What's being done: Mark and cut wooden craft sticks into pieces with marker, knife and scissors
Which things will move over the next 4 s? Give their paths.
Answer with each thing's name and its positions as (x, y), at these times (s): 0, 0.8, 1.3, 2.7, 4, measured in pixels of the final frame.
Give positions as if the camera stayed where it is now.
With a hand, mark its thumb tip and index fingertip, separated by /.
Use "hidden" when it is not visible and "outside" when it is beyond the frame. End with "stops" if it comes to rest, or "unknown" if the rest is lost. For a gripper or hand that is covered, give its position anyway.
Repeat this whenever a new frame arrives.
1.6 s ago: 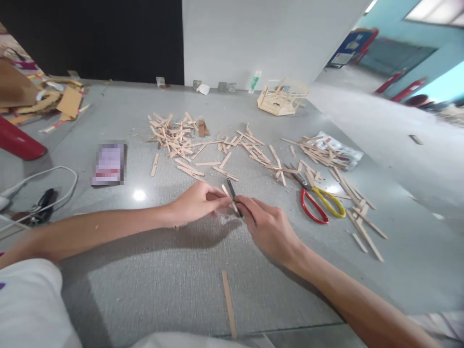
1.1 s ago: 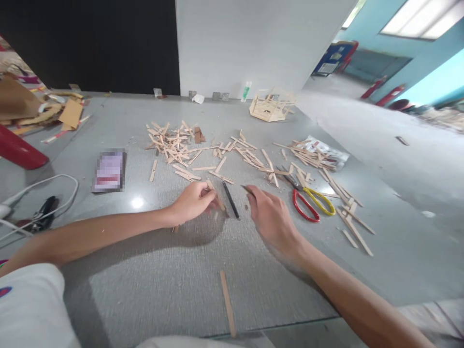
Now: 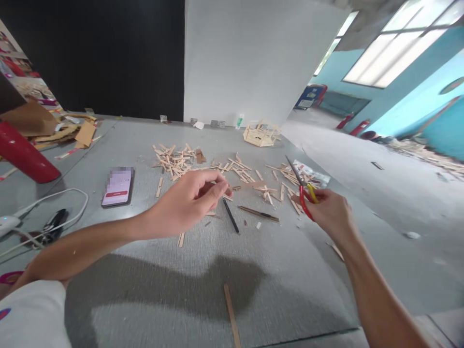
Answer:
red and yellow scissors: (303, 189) (249, 236) (250, 240) (250, 244) (251, 248)
notched wooden craft stick: (232, 189) (241, 208) (247, 223) (252, 222) (252, 218)
left hand: (234, 183)/(225, 204) (240, 208)/(228, 233) (240, 223)/(232, 244) (238, 229)/(236, 250) (236, 233)/(228, 253)
right hand: (290, 189)/(301, 198) (252, 262)/(230, 238) (253, 274)/(234, 230) (242, 246)/(238, 272) (240, 266)/(224, 251)

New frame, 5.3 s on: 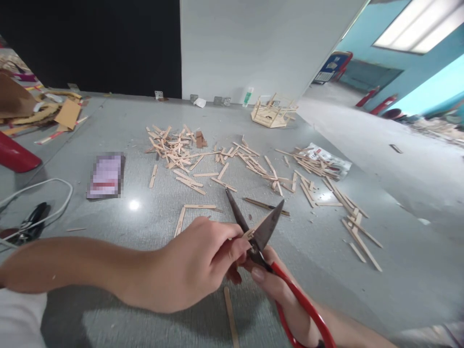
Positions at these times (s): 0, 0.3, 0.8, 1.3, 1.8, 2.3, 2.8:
notched wooden craft stick: (260, 224) (260, 225) (259, 222) (256, 222) (254, 231) (252, 231) (261, 213)
left hand: (247, 248)/(231, 271) (254, 247)/(232, 277) (256, 247)/(233, 283) (257, 249)/(236, 285) (252, 245)/(233, 274) (250, 233)/(235, 278) (244, 218)/(221, 249)
right hand: (249, 267)/(238, 271) (251, 268)/(244, 273) (247, 266)/(246, 276) (247, 262)/(245, 277) (250, 264)/(250, 276) (249, 265)/(245, 279) (268, 276)/(226, 263)

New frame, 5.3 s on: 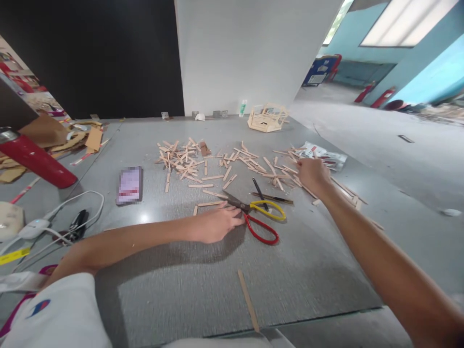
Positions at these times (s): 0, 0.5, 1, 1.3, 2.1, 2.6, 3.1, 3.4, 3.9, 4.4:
red and yellow scissors: (254, 212) (254, 212) (253, 209) (266, 200) (269, 195) stops
black marker pen: (260, 193) (260, 193) (260, 193) (260, 193) (271, 178) (271, 164) (268, 180) (237, 193) (237, 192) (301, 177)
notched wooden craft stick: hidden hidden (237, 213) (237, 213) (237, 213) (237, 213) (237, 213) (237, 213) (235, 205) (232, 203)
wooden craft stick: hidden (233, 191) (227, 211) (231, 216) (225, 222) (227, 224) (227, 224) (226, 222) (232, 208) (230, 208)
left hand: (235, 226)/(244, 228) (238, 195)/(236, 200) (223, 209)/(222, 207) (226, 217)/(222, 219) (226, 252)/(231, 239) (227, 253)/(230, 234) (228, 254)/(232, 236) stops
right hand: (297, 167)/(293, 173) (237, 199)/(233, 206) (251, 225)/(245, 209) (261, 212)/(260, 201) (276, 185)/(280, 189) (271, 170)/(277, 174) (273, 175)/(271, 186) (237, 205)/(231, 212) (242, 205)/(235, 205) (294, 179)/(299, 178)

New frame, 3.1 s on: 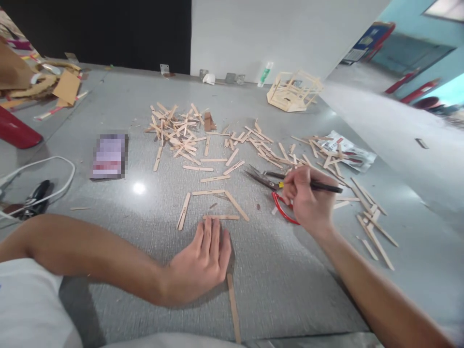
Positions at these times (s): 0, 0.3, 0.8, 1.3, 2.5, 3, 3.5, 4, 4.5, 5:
black marker pen: (312, 184) (256, 203) (254, 197) (326, 173) (281, 201) (267, 212) (255, 212) (251, 210) stops
notched wooden craft stick: (237, 206) (237, 206) (235, 197) stops
wooden craft stick: (223, 217) (223, 218) (233, 203) (229, 201) stops
left hand: (219, 250)/(226, 232) (221, 253)/(226, 232) (221, 253)/(226, 233) (217, 253)/(226, 234) (222, 251)/(229, 233) (222, 251)/(228, 230) (220, 251)/(227, 230) (226, 261)/(231, 240) (224, 257)/(228, 234) (223, 257)/(228, 234)
right hand: (296, 167)/(287, 180) (239, 199)/(230, 205) (245, 199)/(235, 197) (308, 171)/(316, 172) (259, 197)/(252, 193) (228, 215)/(239, 222) (224, 213)/(240, 230) stops

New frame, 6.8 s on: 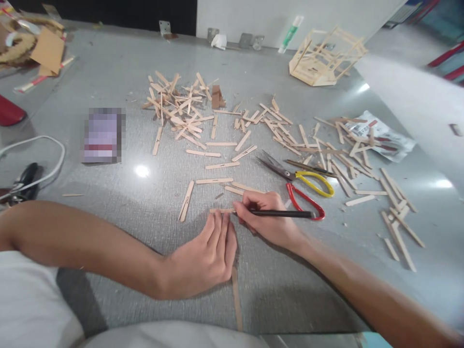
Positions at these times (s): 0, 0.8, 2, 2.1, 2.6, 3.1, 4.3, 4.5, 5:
black marker pen: (277, 214) (277, 214) (278, 216) (277, 216) (278, 215) (278, 210) (274, 205) stops

